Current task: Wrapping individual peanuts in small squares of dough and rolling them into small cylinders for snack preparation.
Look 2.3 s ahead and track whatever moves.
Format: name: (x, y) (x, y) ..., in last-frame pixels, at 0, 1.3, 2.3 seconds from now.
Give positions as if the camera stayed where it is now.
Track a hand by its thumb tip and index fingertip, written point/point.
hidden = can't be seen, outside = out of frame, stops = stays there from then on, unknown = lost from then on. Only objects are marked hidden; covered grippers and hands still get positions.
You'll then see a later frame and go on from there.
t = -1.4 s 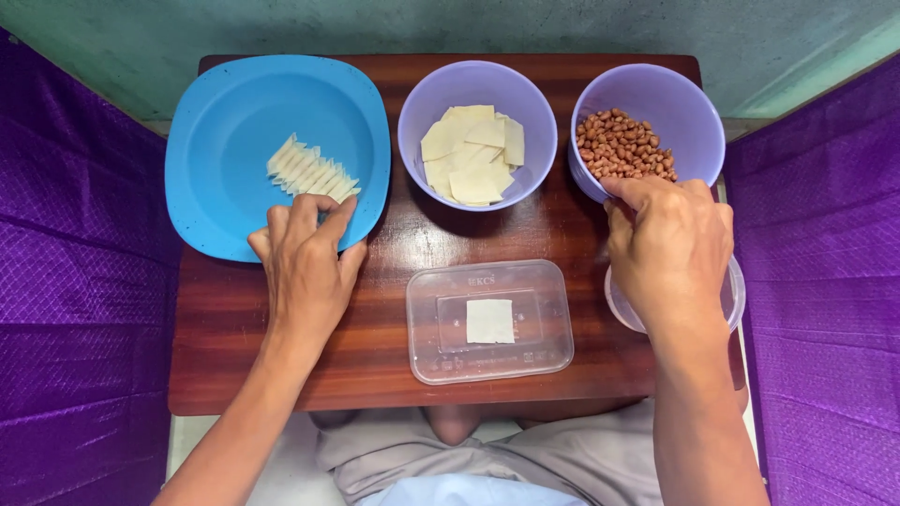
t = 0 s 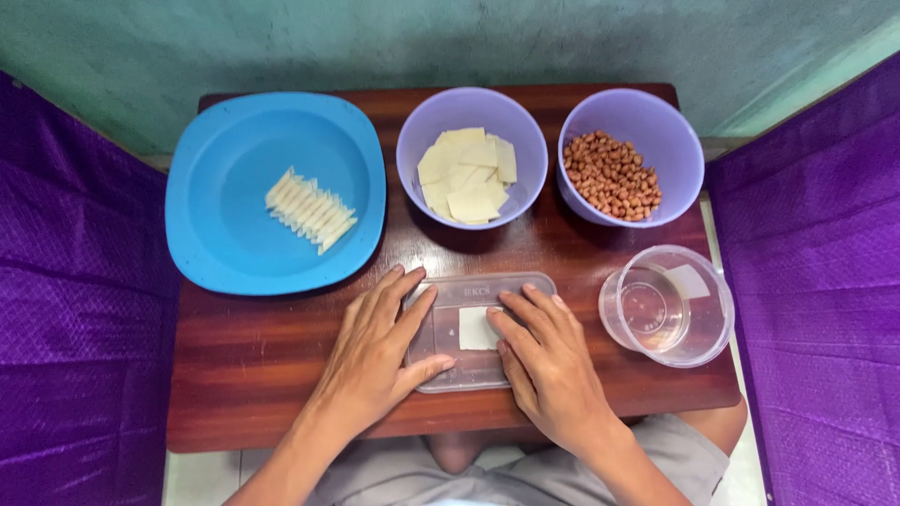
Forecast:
small white dough square: (480, 327) (480, 327) (472, 352)
left hand: (449, 364)/(432, 290) (452, 369)/(441, 299) (460, 372)/(459, 343)
right hand: (501, 351)/(494, 312) (578, 367)/(574, 395) (495, 358)/(485, 326)

